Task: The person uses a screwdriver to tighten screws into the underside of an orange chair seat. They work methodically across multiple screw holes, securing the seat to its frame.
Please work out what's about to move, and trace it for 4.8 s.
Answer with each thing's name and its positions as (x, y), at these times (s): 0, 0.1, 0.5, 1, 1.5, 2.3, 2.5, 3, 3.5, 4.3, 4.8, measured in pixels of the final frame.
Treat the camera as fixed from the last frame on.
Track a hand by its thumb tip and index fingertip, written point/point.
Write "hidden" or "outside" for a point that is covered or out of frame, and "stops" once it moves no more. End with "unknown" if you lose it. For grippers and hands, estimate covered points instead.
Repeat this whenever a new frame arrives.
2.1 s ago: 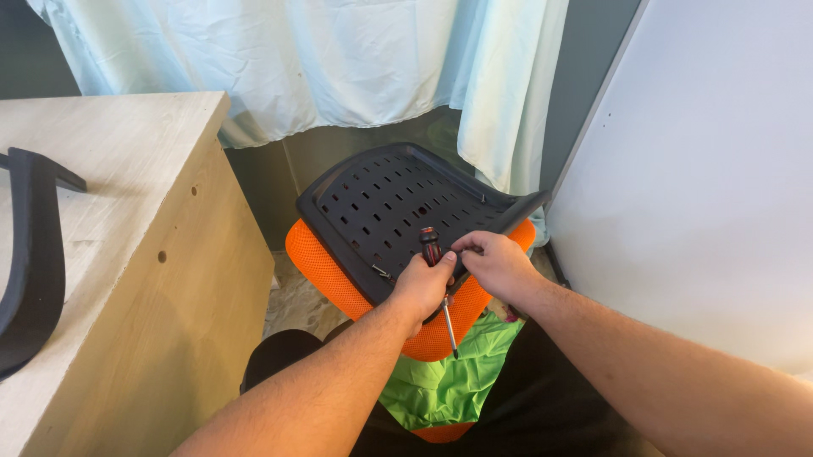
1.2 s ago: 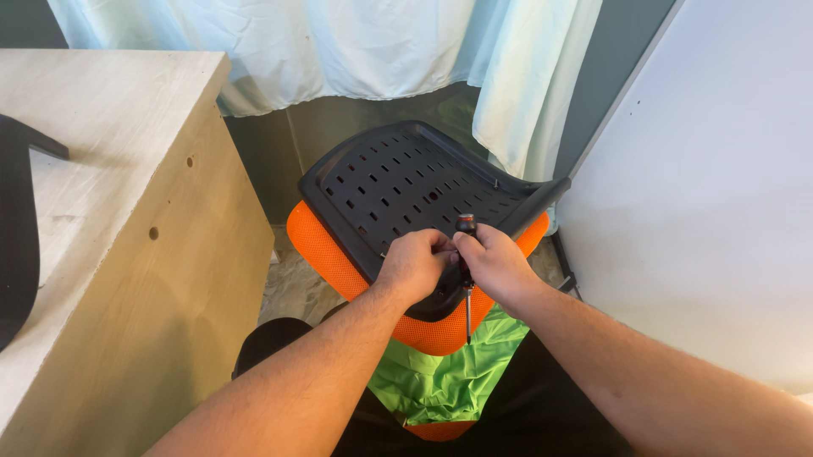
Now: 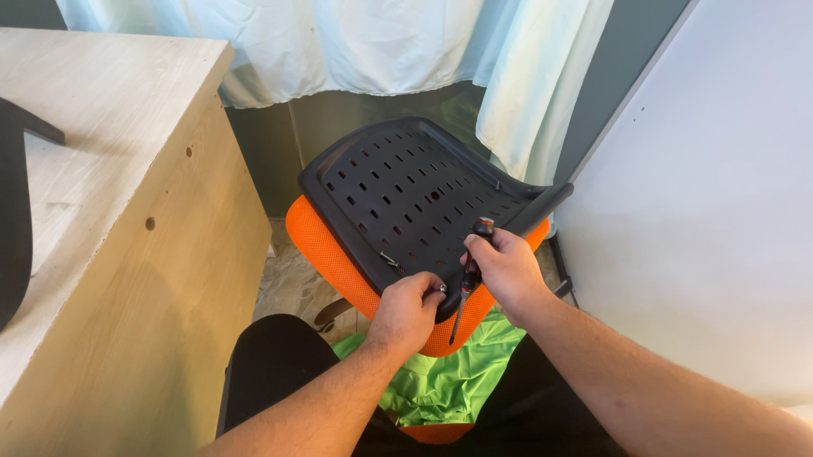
red and black screwdriver: (471, 274) (470, 277) (470, 277) (473, 280) (478, 230) (473, 225) (470, 227) (454, 230) (457, 231) stops
right hand: (469, 237)/(465, 248) (469, 238)/(464, 250) (470, 241)/(465, 251) (469, 242)/(466, 256) (485, 199)/(492, 177) (480, 204)/(491, 166) (474, 208)/(483, 165) (459, 211)/(458, 175) (462, 220)/(459, 175) (467, 213)/(457, 174) (459, 215)/(452, 182)

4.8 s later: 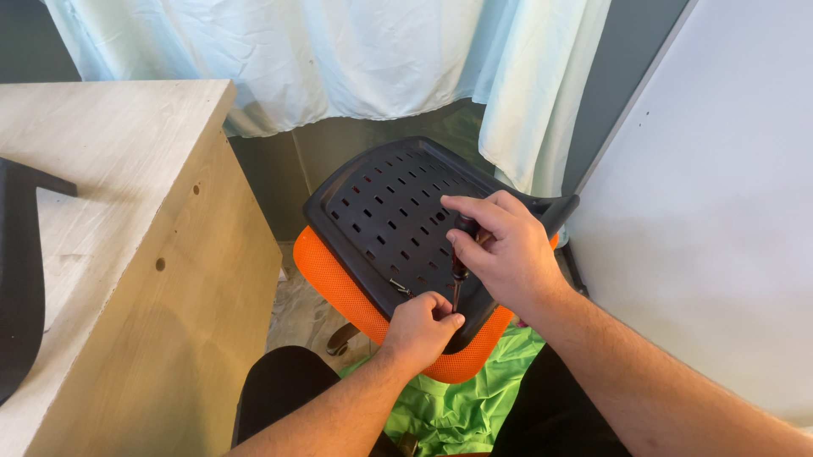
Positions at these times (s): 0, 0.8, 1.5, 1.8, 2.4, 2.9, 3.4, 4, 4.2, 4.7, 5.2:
left hand: (457, 320)/(448, 318) (455, 316)/(454, 313) (462, 317)/(457, 313) (461, 317)/(455, 313) (474, 244)/(468, 239) (480, 255)/(476, 242) (474, 246)/(476, 238) (472, 242)/(478, 240) (475, 241)/(478, 239) (475, 240)/(477, 236) (485, 232)/(497, 237)
right hand: (459, 237)/(450, 203) (473, 228)/(461, 204) (473, 227)/(459, 200) (463, 230)/(454, 200) (471, 231)/(467, 194) (474, 229)/(472, 193) (476, 231)/(474, 195) (476, 229)/(474, 195) (475, 228)/(473, 193) (475, 226)/(475, 194) (481, 209)/(469, 192)

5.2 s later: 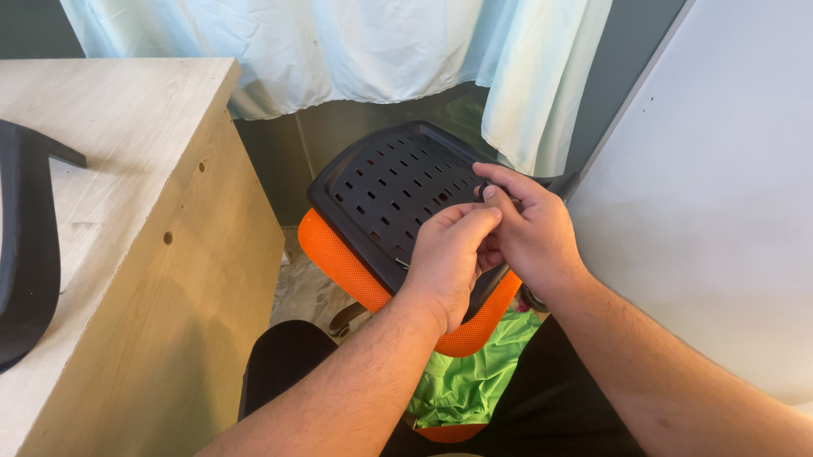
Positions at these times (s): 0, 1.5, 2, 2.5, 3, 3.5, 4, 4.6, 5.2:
left hand: (491, 210)/(503, 215) (471, 292)/(465, 284) (465, 296)/(462, 294) (465, 298)/(455, 298) (465, 295)/(461, 295) (464, 298)/(451, 299) (461, 296)/(458, 292) (482, 259)/(475, 242) (485, 244)/(474, 231)
right hand: (487, 187)/(475, 171) (481, 214)/(477, 174) (473, 217)/(470, 191) (490, 197)/(469, 177) (480, 205)/(469, 181) (495, 198)/(465, 188) (480, 206)/(467, 191) (489, 199)/(477, 195) (491, 198)/(478, 196)

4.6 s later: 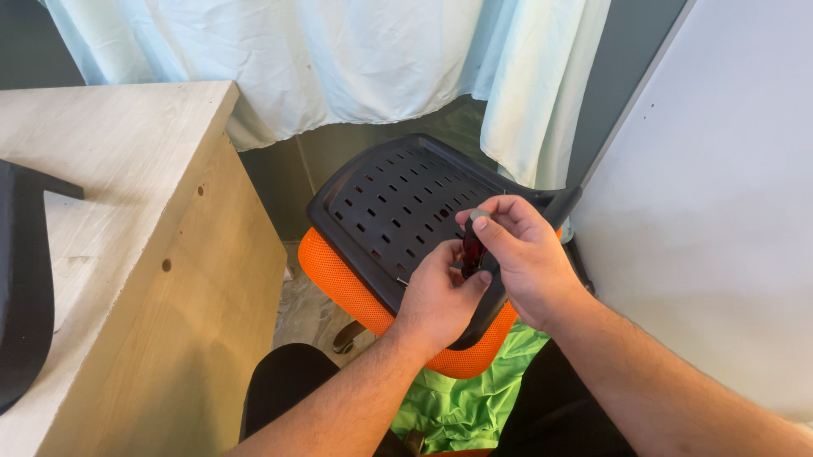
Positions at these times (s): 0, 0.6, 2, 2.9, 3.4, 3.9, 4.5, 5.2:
red and black screwdriver: (471, 254) (474, 252) (479, 250) (466, 250) (477, 251) (474, 250) (466, 251) (473, 272)
left hand: (481, 273)/(473, 255) (483, 258)/(472, 245) (480, 247)/(488, 237) (481, 252)/(470, 240) (484, 253)/(477, 237) (482, 252)/(475, 235) (481, 252)/(477, 241) (474, 319)/(466, 307)
right hand: (485, 214)/(472, 210) (486, 213)/(474, 210) (506, 209)/(472, 206) (478, 219)/(472, 212) (491, 217)/(476, 214) (497, 216)/(467, 215) (479, 221)/(481, 215) (474, 244)/(458, 232)

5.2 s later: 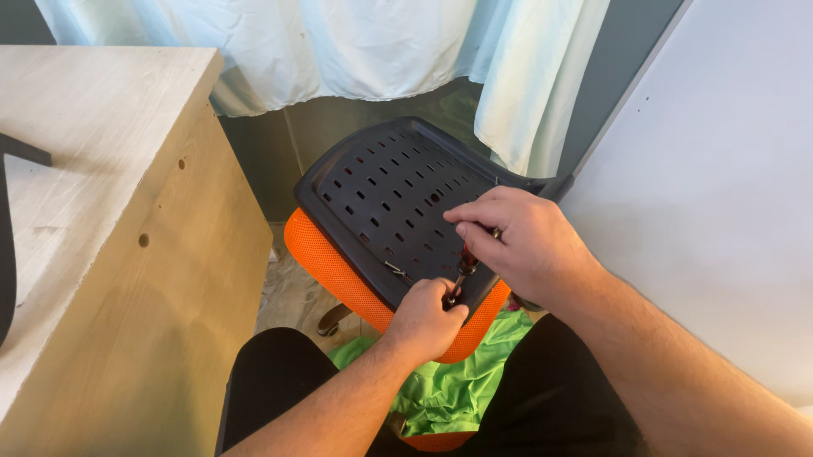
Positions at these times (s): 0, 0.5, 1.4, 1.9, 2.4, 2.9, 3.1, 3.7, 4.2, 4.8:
red and black screwdriver: (467, 260) (464, 254) (460, 246) (462, 245) (458, 244) (459, 242) (462, 244) (476, 239) (469, 248) (464, 256)
small silver screw: (451, 300) (448, 301) (446, 300) (448, 296) (449, 295) (449, 298) (450, 300) (450, 317) stops
black perforated plastic chair panel: (415, 206) (415, 206) (415, 206) (415, 206) (415, 206) (415, 206) (415, 206) (415, 206) (408, 209) (402, 217)
orange mesh chair seat: (404, 269) (404, 269) (404, 269) (404, 269) (404, 269) (404, 269) (404, 269) (404, 269) (392, 266) (387, 276)
left hand: (465, 307)/(457, 295) (450, 298)/(446, 293) (445, 298)/(445, 292) (446, 299)/(444, 294) (447, 300)/(443, 298) (450, 298)/(446, 292) (448, 299)/(447, 292) (399, 297)/(372, 293) (392, 284)/(348, 306) (385, 290)/(343, 318)
right hand: (471, 231)/(454, 219) (470, 242)/(439, 207) (462, 225)/(453, 192) (469, 215)/(453, 172) (465, 221)/(454, 191) (472, 238)/(461, 185) (466, 233)/(451, 175) (489, 237)/(483, 191) (476, 241)/(469, 192) (470, 252)/(463, 202)

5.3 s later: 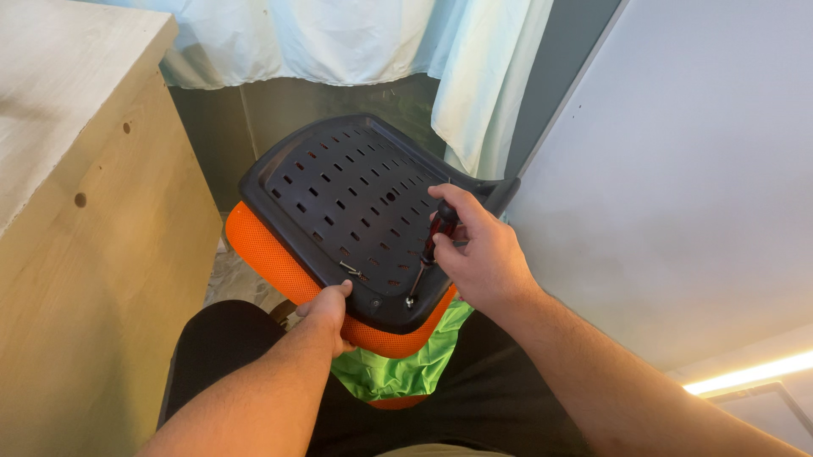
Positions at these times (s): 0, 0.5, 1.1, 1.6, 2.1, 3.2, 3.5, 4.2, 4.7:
red and black screwdriver: (433, 244) (430, 245) (441, 225) (440, 229) (440, 234) (448, 224) (451, 225) (475, 231) (464, 229)
orange mesh chair seat: (354, 263) (356, 263) (352, 253) (358, 249) (361, 261) (364, 255) (361, 252) (352, 247) (359, 244)
left hand: (348, 283)/(309, 311) (347, 282)/(308, 311) (347, 272)/(335, 281) (354, 277)/(351, 285) (370, 284)/(345, 258) (383, 249)/(367, 227) (351, 265)/(326, 279) (355, 262)/(324, 282) (348, 254)/(318, 267)
right hand: (439, 241)/(436, 195) (438, 243)/(436, 196) (450, 219)/(449, 169) (447, 221)/(445, 175) (452, 207)/(448, 173) (457, 220)/(463, 164) (456, 214)/(463, 183) (473, 215)/(468, 211) (462, 214)/(460, 211)

